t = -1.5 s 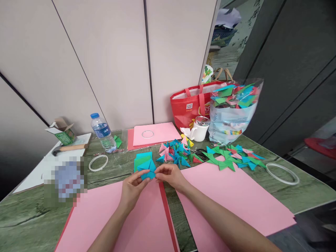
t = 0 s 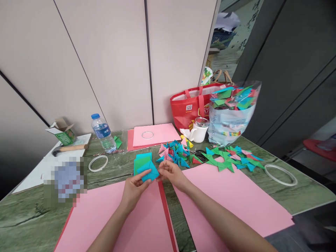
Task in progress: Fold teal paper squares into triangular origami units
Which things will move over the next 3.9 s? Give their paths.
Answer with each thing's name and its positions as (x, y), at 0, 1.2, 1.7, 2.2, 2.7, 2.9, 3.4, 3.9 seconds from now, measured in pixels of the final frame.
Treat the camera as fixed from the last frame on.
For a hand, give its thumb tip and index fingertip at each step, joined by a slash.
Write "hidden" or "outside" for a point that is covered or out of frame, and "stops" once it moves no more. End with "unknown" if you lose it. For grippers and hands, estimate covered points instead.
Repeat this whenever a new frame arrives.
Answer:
teal folded paper square: (149, 172) (156, 189) (158, 183) (153, 174) (153, 173) (152, 169) stops
left hand: (152, 180)/(151, 170) (154, 180)/(155, 183) (154, 179)/(158, 180) (149, 174)/(152, 179) (150, 178)/(151, 173) (150, 180)/(150, 175) (151, 178)/(149, 172) (151, 177)/(146, 165)
right hand: (159, 171)/(161, 169) (154, 179)/(154, 180) (155, 174)/(155, 174) (157, 173)/(157, 172) (156, 177)/(156, 173) (156, 180)/(156, 175) (155, 178)/(156, 176) (154, 178)/(157, 174)

